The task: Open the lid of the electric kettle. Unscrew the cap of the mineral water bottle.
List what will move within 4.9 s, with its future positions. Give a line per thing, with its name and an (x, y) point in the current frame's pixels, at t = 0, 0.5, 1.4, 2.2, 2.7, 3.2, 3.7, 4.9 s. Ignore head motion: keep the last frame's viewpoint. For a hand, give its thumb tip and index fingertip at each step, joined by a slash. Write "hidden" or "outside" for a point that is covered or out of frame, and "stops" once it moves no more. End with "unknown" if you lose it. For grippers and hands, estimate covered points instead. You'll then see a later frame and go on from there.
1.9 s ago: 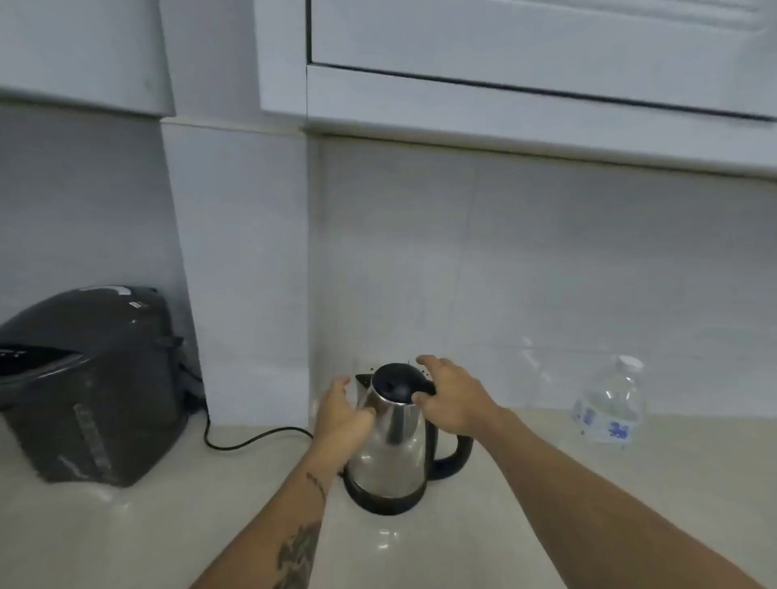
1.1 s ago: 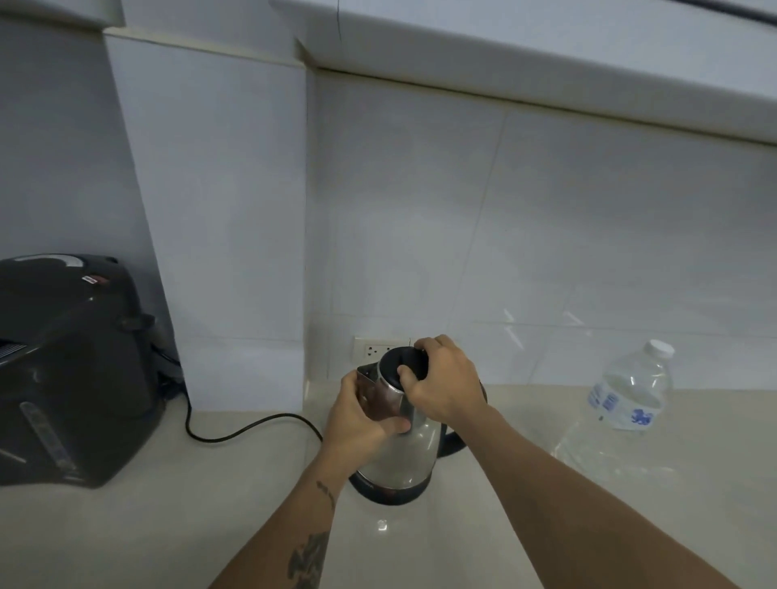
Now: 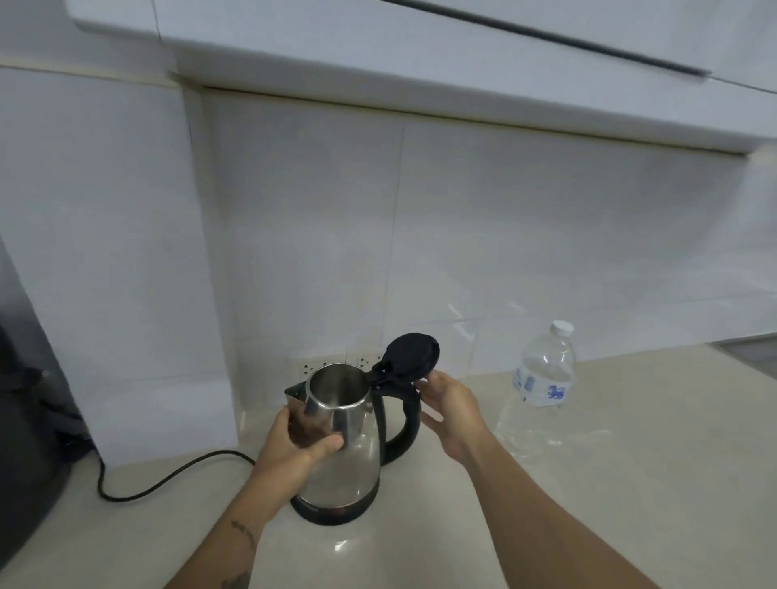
stainless steel electric kettle: (339, 447) (340, 441) (357, 519) (358, 580) (350, 572) stops
clear plastic water bottle: (538, 392) (538, 392) (538, 392) (538, 392) (538, 392) (538, 392) (562, 415) (570, 552)
white bottle cap: (562, 328) (562, 328) (562, 328) (562, 328) (562, 328) (562, 328) (587, 348) (638, 468)
left hand: (346, 439)/(315, 406) (348, 467)/(307, 408) (363, 577)/(333, 497) outside/(329, 562) (320, 444)/(319, 404) (551, 342)/(549, 322) (574, 413)/(541, 364) (668, 559)/(578, 457)
right hand: (430, 384)/(414, 373) (406, 426)/(407, 415) (438, 485)/(430, 474) (446, 543)/(435, 522) (562, 417)/(543, 387) (574, 339)/(561, 311) (571, 352)/(593, 354) (639, 467)/(602, 458)

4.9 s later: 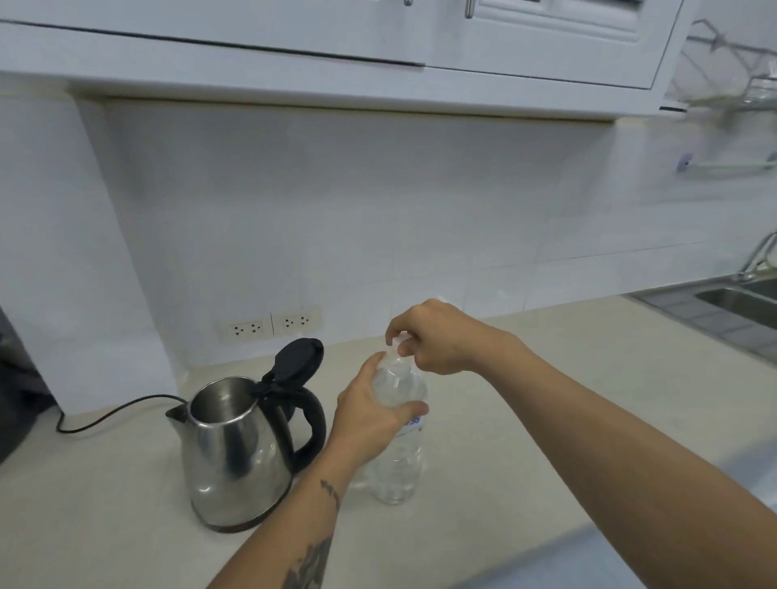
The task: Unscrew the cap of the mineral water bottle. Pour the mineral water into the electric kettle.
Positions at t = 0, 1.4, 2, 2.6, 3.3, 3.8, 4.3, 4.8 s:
clear plastic water bottle: (398, 425) (392, 419) (398, 423) (402, 423) (364, 386) (332, 473) (354, 497) (360, 502)
white bottle cap: (402, 341) (464, 469) (479, 463) (500, 455) hidden hidden hidden hidden
left hand: (428, 403)/(388, 349) (427, 406)/(395, 354) (427, 388)/(399, 359) (436, 352)/(398, 344) (292, 332)/(291, 308) (174, 446)/(164, 405) (211, 485)/(206, 428) (209, 482)/(206, 422)
right hand: (408, 343)/(391, 342) (469, 468)/(458, 463) (425, 443)/(421, 382) (391, 426)/(427, 348) (319, 381)/(365, 282) (246, 452)/(255, 348) (260, 481)/(255, 385) (262, 482)/(257, 391)

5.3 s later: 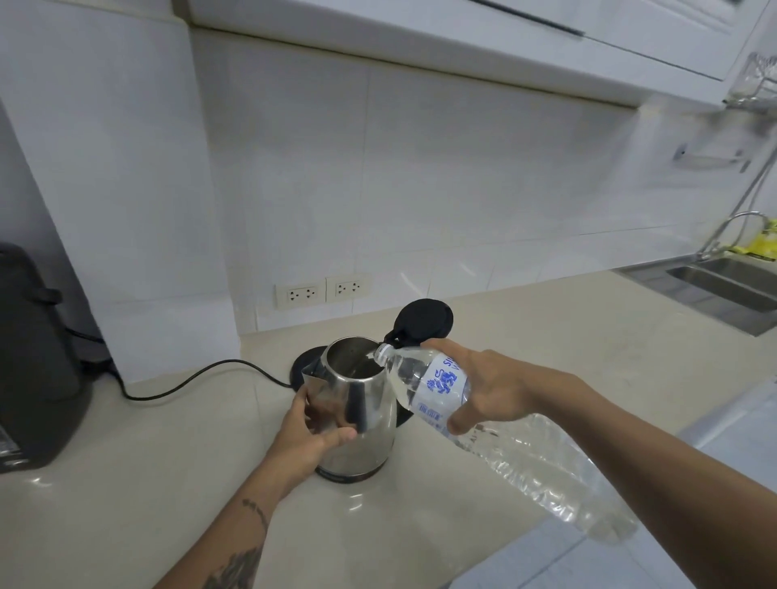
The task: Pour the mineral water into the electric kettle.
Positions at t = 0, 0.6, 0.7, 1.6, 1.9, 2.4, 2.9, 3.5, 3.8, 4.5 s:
clear plastic water bottle: (498, 440) (511, 438) (511, 437) (506, 432) (505, 431) (502, 431) (502, 429) (502, 426) (492, 428) (535, 331)
left hand: (356, 432)/(319, 381) (358, 431)/(318, 382) (356, 431)/(319, 382) (357, 432)/(317, 383) (356, 433)/(318, 382) (355, 435)/(316, 383) (355, 435)/(313, 384) (356, 438)/(312, 385) (334, 417)/(307, 367) (473, 276)/(463, 245)
right hand: (451, 425)/(420, 344) (457, 424)/(426, 342) (457, 424)/(425, 343) (455, 424)/(421, 340) (455, 423)/(420, 341) (456, 424)/(418, 343) (453, 420)/(417, 342) (450, 417)/(417, 337) (441, 417)/(415, 334) (514, 327)/(525, 248)

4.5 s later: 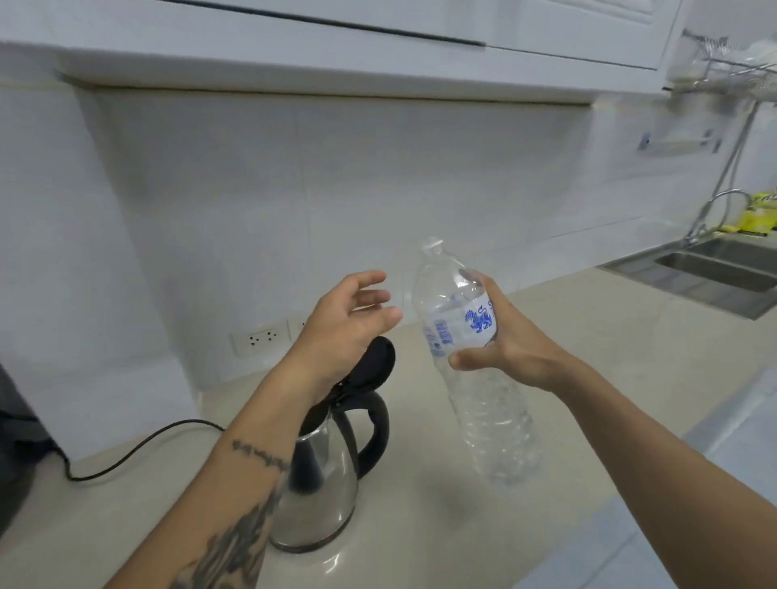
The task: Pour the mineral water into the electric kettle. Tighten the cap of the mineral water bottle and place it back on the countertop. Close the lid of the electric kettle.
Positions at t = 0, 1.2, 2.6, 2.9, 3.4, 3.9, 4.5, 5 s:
clear plastic water bottle: (476, 364) (465, 334) stops
white bottle cap: hidden (521, 437) (478, 268) stops
left hand: (396, 313)/(387, 278) (491, 305)/(452, 287) (499, 305)/(456, 288) (492, 309)/(452, 290) (499, 304)/(455, 286) (489, 316)/(454, 287) (356, 313)/(358, 296) (231, 434)/(230, 405)
right hand: (451, 363)/(457, 273) (505, 397)/(491, 377) (476, 273)/(465, 266) (478, 272)/(467, 268) (471, 270)/(475, 266) (474, 268)/(473, 255) (421, 333)/(414, 321) (364, 362)/(363, 333)

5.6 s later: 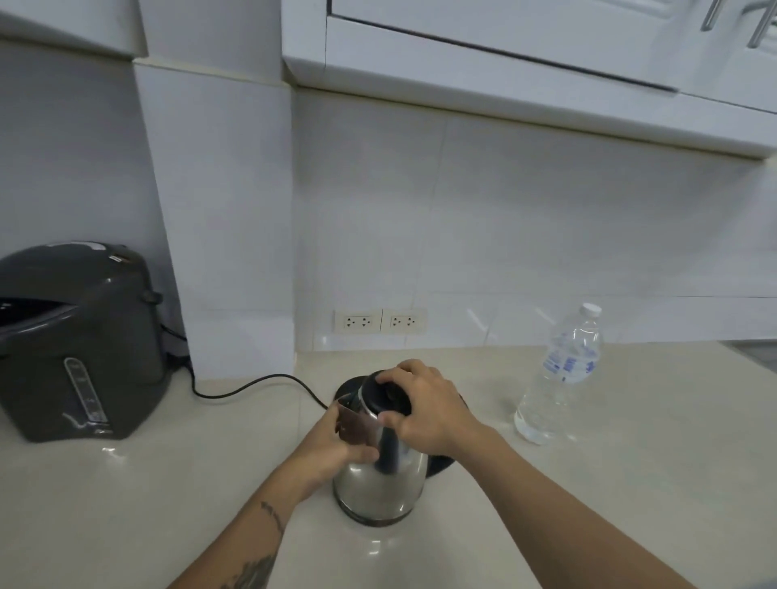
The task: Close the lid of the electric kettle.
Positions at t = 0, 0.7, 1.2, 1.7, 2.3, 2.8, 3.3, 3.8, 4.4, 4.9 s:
stainless steel electric kettle: (381, 455) (384, 452) (382, 453) (384, 450) (379, 450) (372, 365) (369, 373) (373, 377) stops
left hand: (374, 461)/(365, 421) (378, 459)/(365, 417) (370, 464)/(357, 424) (369, 464)/(358, 430) (377, 490)/(362, 422) (365, 392)/(358, 341) (365, 388)/(356, 349) (371, 390)/(360, 352) (389, 368)/(365, 344) (388, 368)/(359, 346)
right hand: (377, 414)/(378, 372) (386, 374)/(399, 366) (394, 386)/(405, 368) (458, 437)/(460, 415) (451, 437)/(449, 427) (437, 357)/(434, 352) (427, 360)/(425, 359) (429, 366)/(428, 365) (442, 352)/(441, 347) (427, 344)/(435, 316)

